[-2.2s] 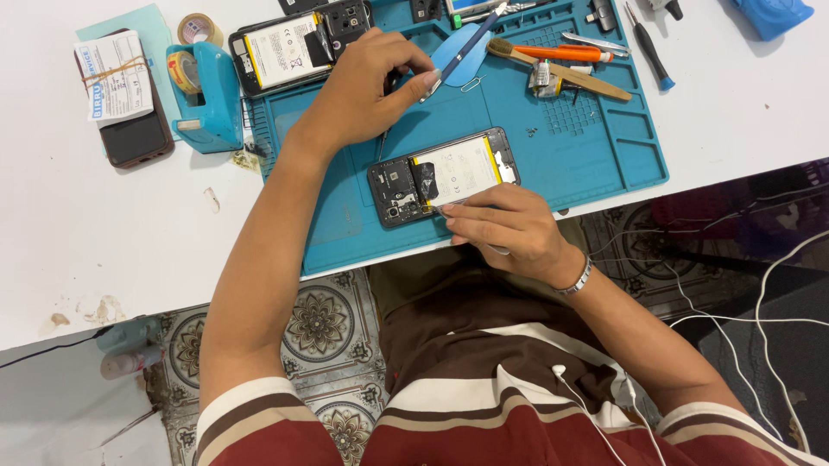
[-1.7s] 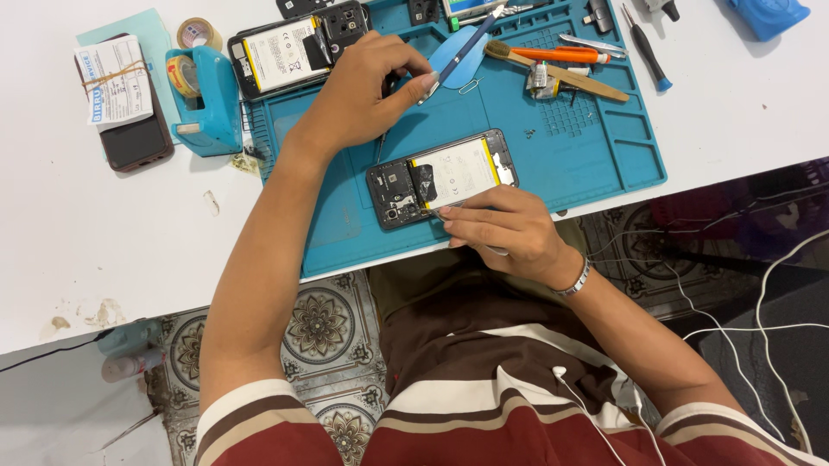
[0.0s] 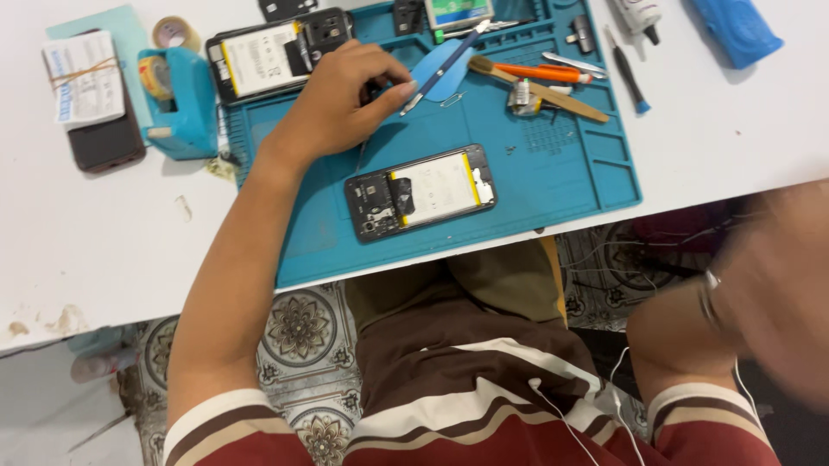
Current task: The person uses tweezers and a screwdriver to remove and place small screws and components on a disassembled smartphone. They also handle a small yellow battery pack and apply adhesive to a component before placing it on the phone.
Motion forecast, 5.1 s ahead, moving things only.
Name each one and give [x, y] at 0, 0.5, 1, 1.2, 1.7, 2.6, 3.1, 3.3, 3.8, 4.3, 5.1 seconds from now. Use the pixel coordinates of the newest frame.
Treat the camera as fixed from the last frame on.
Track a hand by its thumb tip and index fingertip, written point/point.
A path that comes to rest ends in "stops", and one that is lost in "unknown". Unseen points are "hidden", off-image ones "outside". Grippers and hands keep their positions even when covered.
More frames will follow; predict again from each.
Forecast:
metal tweezers: hidden [509, 87] [543, 58] [555, 57] [542, 98] [541, 96] [544, 93] [540, 96] [555, 76] [565, 55] [581, 24]
left hand: [411, 93]/[406, 88] [416, 81]/[412, 76] [415, 66]/[413, 66] [409, 54]/[411, 59] [388, 43]/[390, 48] [388, 49]/[389, 53] [392, 47]/[393, 50] [393, 49]/[392, 53] [392, 52]/[393, 55] [398, 55]/[396, 58] [429, 88]/[427, 86]
right hand: outside/[687, 230] [496, 88]/[501, 102] [531, 54]/[531, 68] [545, 57]/[534, 57] [536, 108]/[538, 105] [534, 106]/[541, 107] [533, 105]/[539, 103] [530, 110]/[535, 106] [540, 89]/[542, 90] outside/[590, 12] [561, 44]/[571, 38]

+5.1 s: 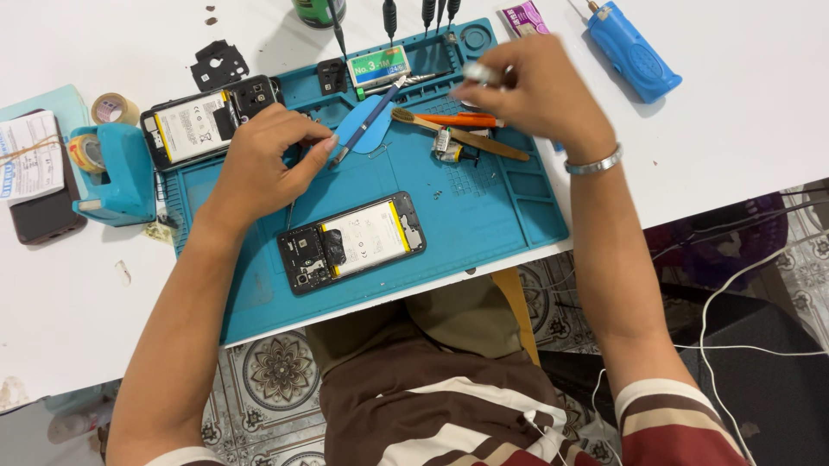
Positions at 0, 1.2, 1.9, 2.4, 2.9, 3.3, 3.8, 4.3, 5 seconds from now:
metal tweezers: [477, 74] hidden hidden hidden hidden [454, 98] [463, 101] [449, 103] [371, 85]
small yellow battery pack: [447, 146] [333, 99] hidden hidden [368, 142] [317, 121] [265, 92] [276, 100] [328, 137]
left hand: [332, 145]/[331, 144] [200, 98]/[195, 91] [283, 132]/[281, 127] [297, 142]/[277, 150] [398, 155]/[373, 98] [349, 136]/[322, 107] [301, 104]/[270, 78] [314, 113]/[283, 87] [364, 151]/[349, 121]
right hand: [460, 94]/[472, 87] [341, 88]/[341, 80] outside/[576, 34] outside/[585, 29] [377, 118]/[387, 133] [452, 130]/[462, 121] [476, 142]/[478, 125] [463, 132]/[465, 117] [371, 96]/[373, 82]

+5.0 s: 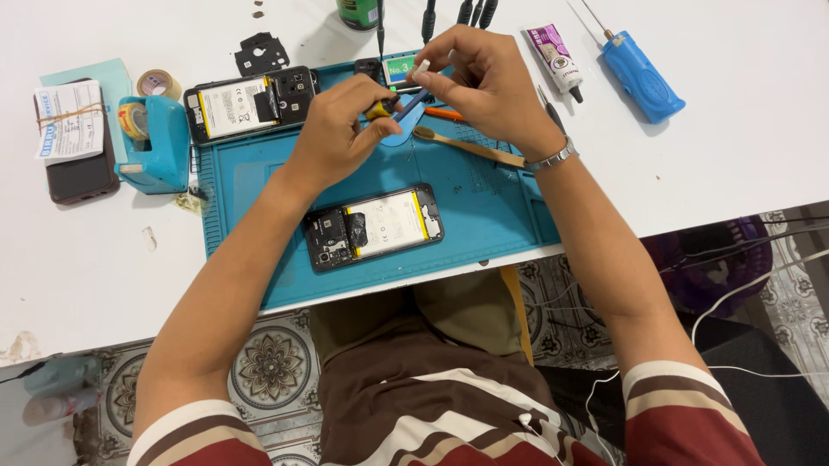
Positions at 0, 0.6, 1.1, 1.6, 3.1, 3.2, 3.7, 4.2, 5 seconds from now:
metal tweezers: [421, 69] [467, 52] [462, 58] [455, 59] [448, 66] [449, 63] [448, 59] [451, 65] [457, 61]
left hand: [409, 128]/[396, 101] [402, 115]/[392, 107] [392, 104]/[386, 100] [392, 107]/[377, 119] stops
right hand: [420, 78]/[423, 66] [422, 70]/[425, 57] [422, 68]/[414, 63] [423, 63]/[422, 72] [418, 79]/[431, 91] [418, 76]/[434, 89] [420, 74]/[437, 88] [420, 80]/[441, 96] [429, 62]/[430, 86]

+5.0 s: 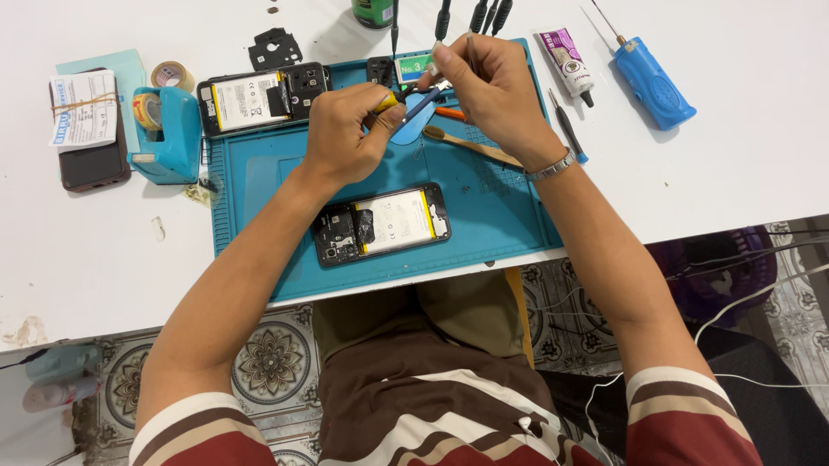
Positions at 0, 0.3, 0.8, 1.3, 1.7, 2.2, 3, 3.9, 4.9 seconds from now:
metal tweezers: [470, 57] [469, 56] [471, 54] [451, 73] [451, 78] [471, 52] [478, 51] stops
right hand: [442, 57]/[442, 81] [433, 68]/[438, 87] [434, 61]/[436, 78] [426, 83]/[422, 62] [418, 85]/[422, 75] [436, 60]/[431, 64] [436, 63]/[440, 62] [433, 65]/[439, 63] [436, 67]/[449, 72]

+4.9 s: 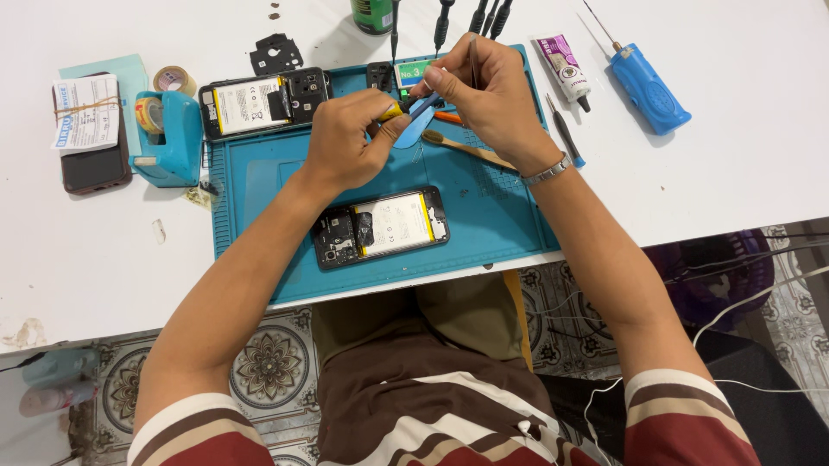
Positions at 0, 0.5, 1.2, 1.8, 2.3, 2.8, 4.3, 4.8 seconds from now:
metal tweezers: [474, 63] [474, 66] [439, 78] [437, 78] [437, 80] [434, 74] [422, 89] hidden
left hand: [408, 118]/[394, 124] [409, 118]/[394, 125] [407, 110]/[400, 104] [404, 109]/[396, 101] [405, 111]/[397, 104] [384, 97]/[397, 60] [401, 112]/[400, 90] [411, 121]/[405, 97]
right hand: [431, 76]/[444, 80] [431, 80]/[441, 80] [427, 94]/[434, 76] [426, 86]/[439, 73] [425, 96]/[428, 78] [423, 93]/[431, 64] [417, 100]/[415, 86] [421, 103]/[428, 102]

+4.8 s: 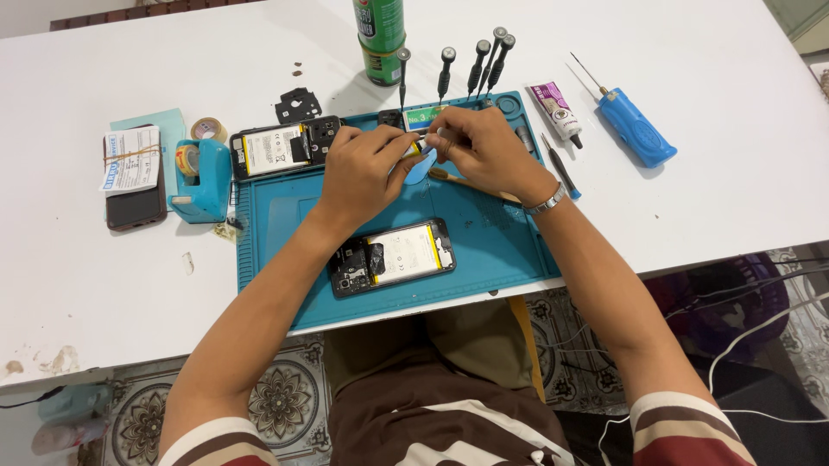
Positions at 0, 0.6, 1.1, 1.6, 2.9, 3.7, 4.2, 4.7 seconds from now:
small yellow battery pack: [413, 146] [402, 136] [402, 154] [392, 152] [400, 146] [403, 142] [403, 145] [394, 148]
left hand: [420, 158]/[415, 138] [403, 142]/[381, 89] [398, 140]/[411, 178] [379, 126]/[399, 169] [411, 151]/[414, 156] [412, 154]/[409, 144] [414, 158]/[409, 142] [402, 155]/[401, 143]
right hand: [429, 142]/[436, 141] [430, 133]/[433, 129] [427, 147]/[425, 132] [419, 155]/[424, 143] [422, 142]/[428, 141] [420, 145]/[423, 141] [418, 141]/[429, 148] [414, 151]/[428, 156]

